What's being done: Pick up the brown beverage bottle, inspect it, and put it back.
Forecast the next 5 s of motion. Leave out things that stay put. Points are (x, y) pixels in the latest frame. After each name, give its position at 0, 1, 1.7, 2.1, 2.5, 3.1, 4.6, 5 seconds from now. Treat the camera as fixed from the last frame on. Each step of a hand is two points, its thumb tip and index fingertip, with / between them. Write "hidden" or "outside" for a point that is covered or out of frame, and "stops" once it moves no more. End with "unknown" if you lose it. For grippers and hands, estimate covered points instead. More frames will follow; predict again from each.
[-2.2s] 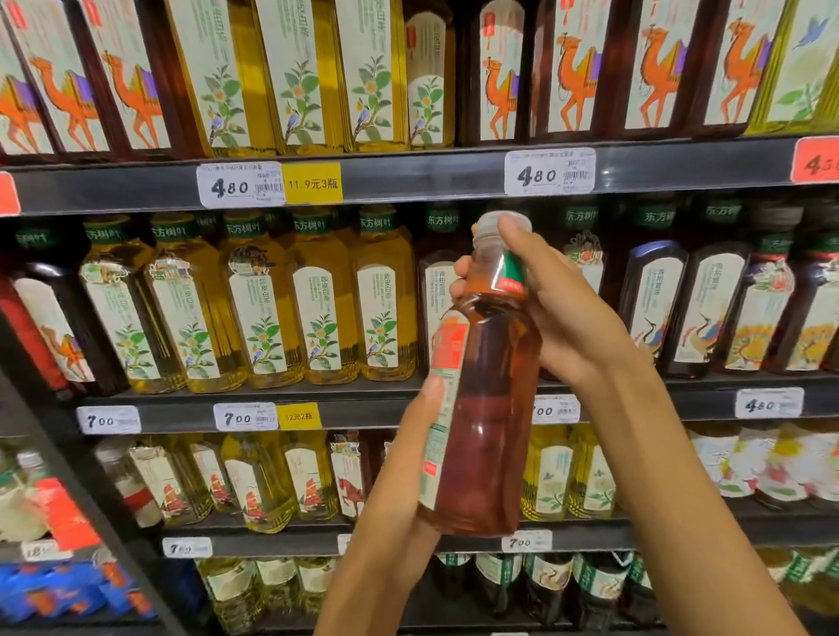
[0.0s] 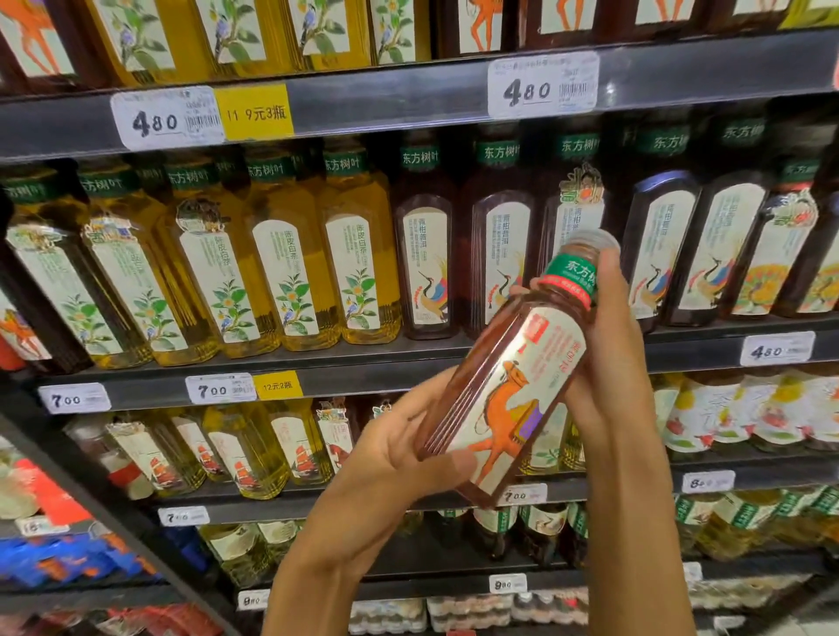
brown tea bottle with camel label: (514, 378) (489, 376) (474, 398) (485, 396) (479, 407) (473, 419) (480, 380) (473, 364)
left hand: (484, 458)/(476, 375) (483, 471)/(446, 371) (424, 408)/(472, 413) (426, 390)/(480, 404) (440, 400)/(499, 416) (445, 403)/(523, 445) (434, 405)/(453, 384) (472, 425)/(459, 379)
right hand: (597, 254)/(545, 264) (548, 316)/(522, 249) (559, 268)/(507, 255) (556, 279)/(495, 292) (551, 269)/(494, 265) (572, 261)/(514, 272) (516, 227)/(487, 240) (486, 234)/(463, 241)

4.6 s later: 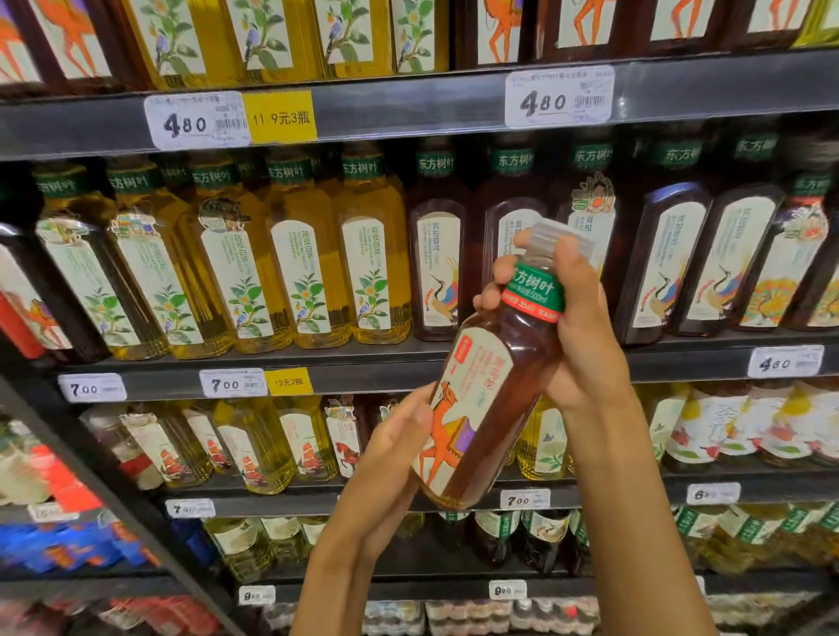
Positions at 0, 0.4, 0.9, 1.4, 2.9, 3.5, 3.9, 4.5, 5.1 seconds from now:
brown tea bottle with camel label: (492, 380) (485, 364) (489, 363) (473, 347) (475, 383) (466, 380) (461, 352) (471, 165) outside
left hand: (446, 403)/(462, 384) (482, 423)/(470, 380) (475, 407)/(492, 394) (453, 408)/(454, 370) (475, 480)/(477, 421) (429, 379)/(527, 409) (443, 381)/(481, 372) (448, 209)/(471, 219) outside
right hand: (531, 233)/(502, 245) (501, 239)/(478, 245) (521, 219)/(477, 232) (509, 212)/(474, 213) (507, 220)/(449, 245) (477, 221)/(428, 240) (473, 210)/(441, 236) (485, 15)/(457, 21) outside

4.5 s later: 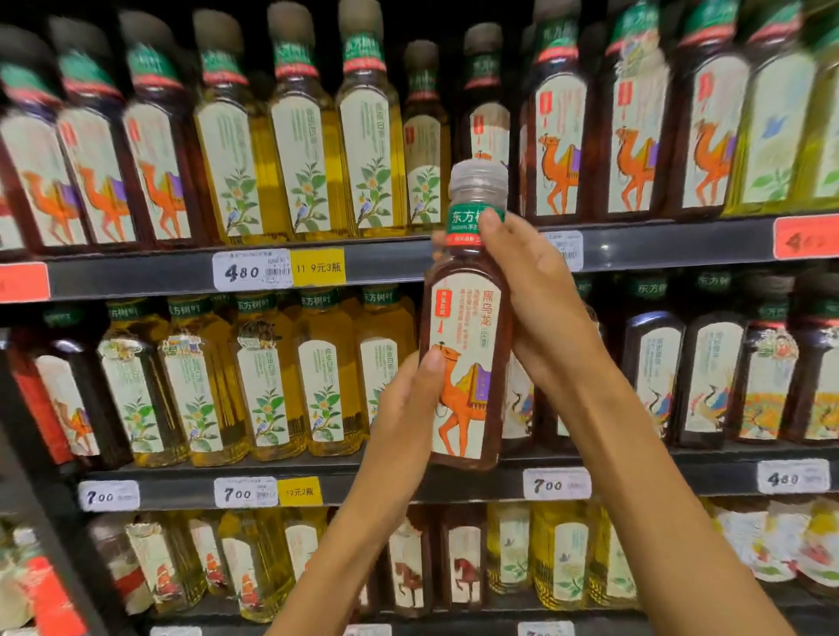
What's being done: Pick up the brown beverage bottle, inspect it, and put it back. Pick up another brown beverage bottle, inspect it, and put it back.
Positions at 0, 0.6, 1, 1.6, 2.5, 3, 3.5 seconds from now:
brown tea bottle with camel label: (468, 328) (496, 64) (491, 104) (497, 117) (566, 206) stops
brown tea bottle with camel label: (488, 125) (488, 125) (488, 125) (488, 125) (571, 97) (621, 90) (635, 338)
left hand: (451, 358)/(471, 354) (475, 142)/(470, 126) (483, 146)/(480, 169) (496, 189)/(482, 162) (501, 182)/(492, 148) (611, 214)/(560, 150) (638, 383)/(636, 359)
right hand: (475, 220)/(455, 216) outside (488, 27)/(509, 0) (481, 86)/(494, 54) (534, 56)/outside outside (641, 162)/(568, 198)

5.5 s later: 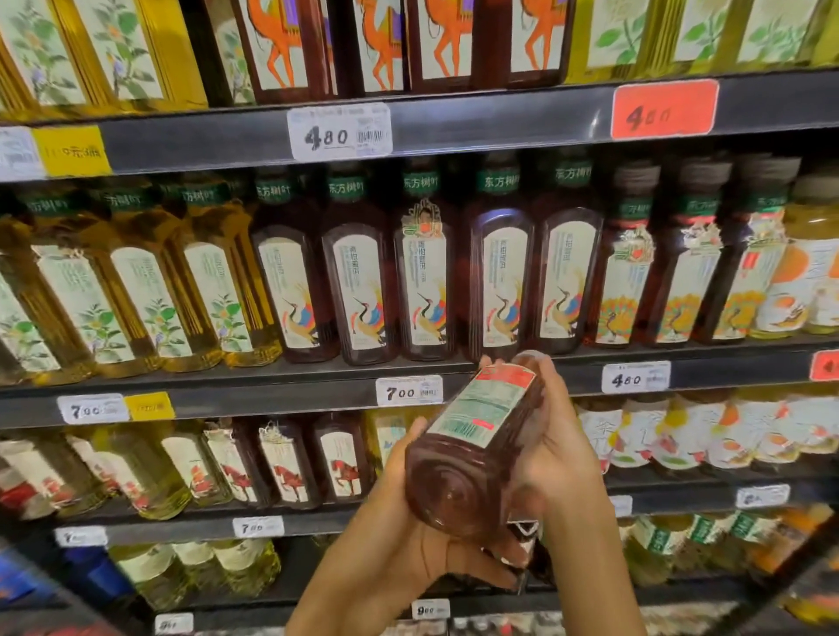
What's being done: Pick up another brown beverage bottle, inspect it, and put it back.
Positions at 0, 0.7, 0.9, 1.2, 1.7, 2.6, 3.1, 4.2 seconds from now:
brown tea bottle with camel label: (477, 439) (469, 415) (500, 428) (498, 444) (492, 457) (469, 471) (487, 462) (466, 426)
left hand: (434, 418)/(506, 435) (448, 436)/(514, 442) (483, 457)/(505, 452) (473, 440)/(503, 457) (529, 561)/(500, 488) (426, 457)/(468, 454) (447, 451)/(482, 454) (460, 467)/(460, 415)
right hand: (529, 347)/(498, 359) (575, 311)/(502, 301) (599, 309)/(518, 299) (570, 307)/(500, 310) (516, 321)/(487, 321) (514, 336)/(470, 322) (501, 354)/(480, 340) (492, 346)/(478, 292)

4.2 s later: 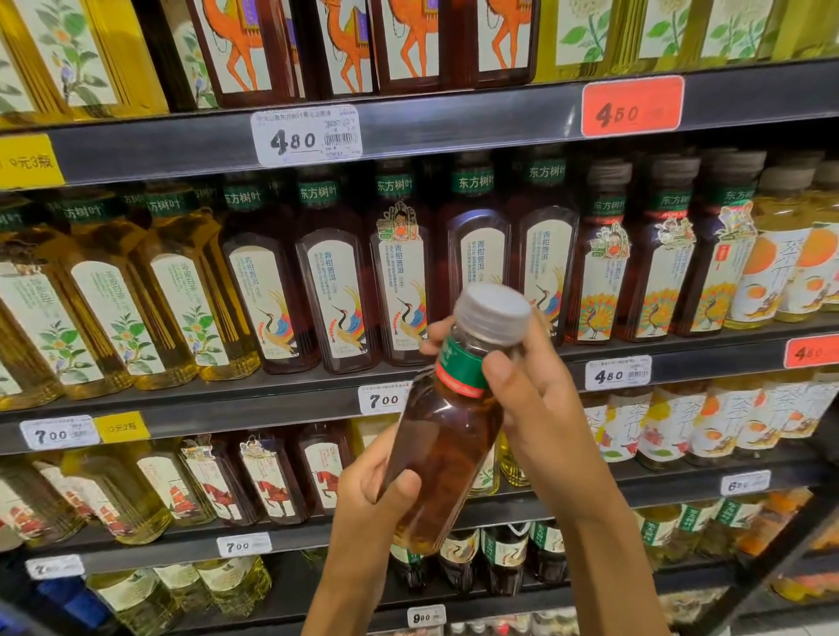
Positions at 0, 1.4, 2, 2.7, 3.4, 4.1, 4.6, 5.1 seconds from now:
brown tea bottle with camel label: (448, 433) (458, 430) (461, 412) (452, 409) (459, 400) (472, 419) (481, 433) (466, 367)
left hand: (441, 477)/(443, 421) (426, 447)/(469, 440) (414, 420)/(465, 419) (405, 396)/(462, 412) (413, 395)/(466, 385) (430, 405)/(505, 417) (469, 454)/(503, 441) (487, 459)/(453, 375)
right hand: (467, 352)/(453, 296) (487, 319)/(467, 303) (490, 304)/(478, 287) (472, 311)/(467, 270) (469, 287)/(454, 267) (472, 314)/(439, 327) (488, 313)/(452, 322) (509, 291)/(473, 241)

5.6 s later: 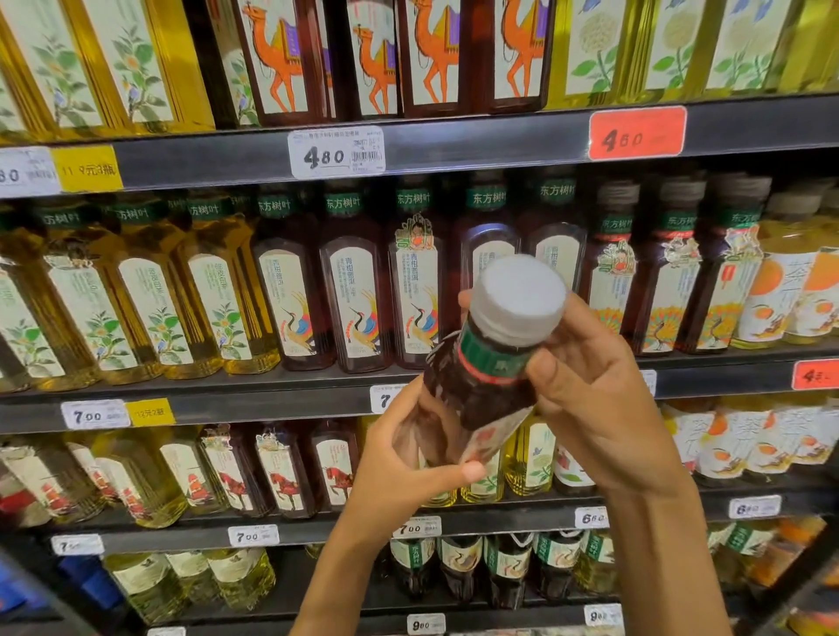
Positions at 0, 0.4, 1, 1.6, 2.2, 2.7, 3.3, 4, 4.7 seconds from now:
brown tea bottle with camel label: (480, 380) (473, 390) (461, 377) (461, 385) (473, 399) (460, 399) (479, 395) (445, 380) (418, 401)
left hand: (491, 459)/(464, 381) (448, 436)/(466, 403) (414, 376)/(468, 389) (409, 376)/(467, 386) (433, 394)/(483, 411) (413, 391)/(476, 396) (422, 377)/(516, 385) (415, 402)/(466, 393) (450, 457)/(401, 361)
right hand: (522, 348)/(490, 266) (493, 272)/(471, 252) (490, 242)/(447, 251) (479, 246)/(453, 253) (488, 236)/(464, 245) (471, 240)/(439, 240) (456, 267)/(430, 279) (451, 223)/(440, 207) (423, 433)/(394, 328)

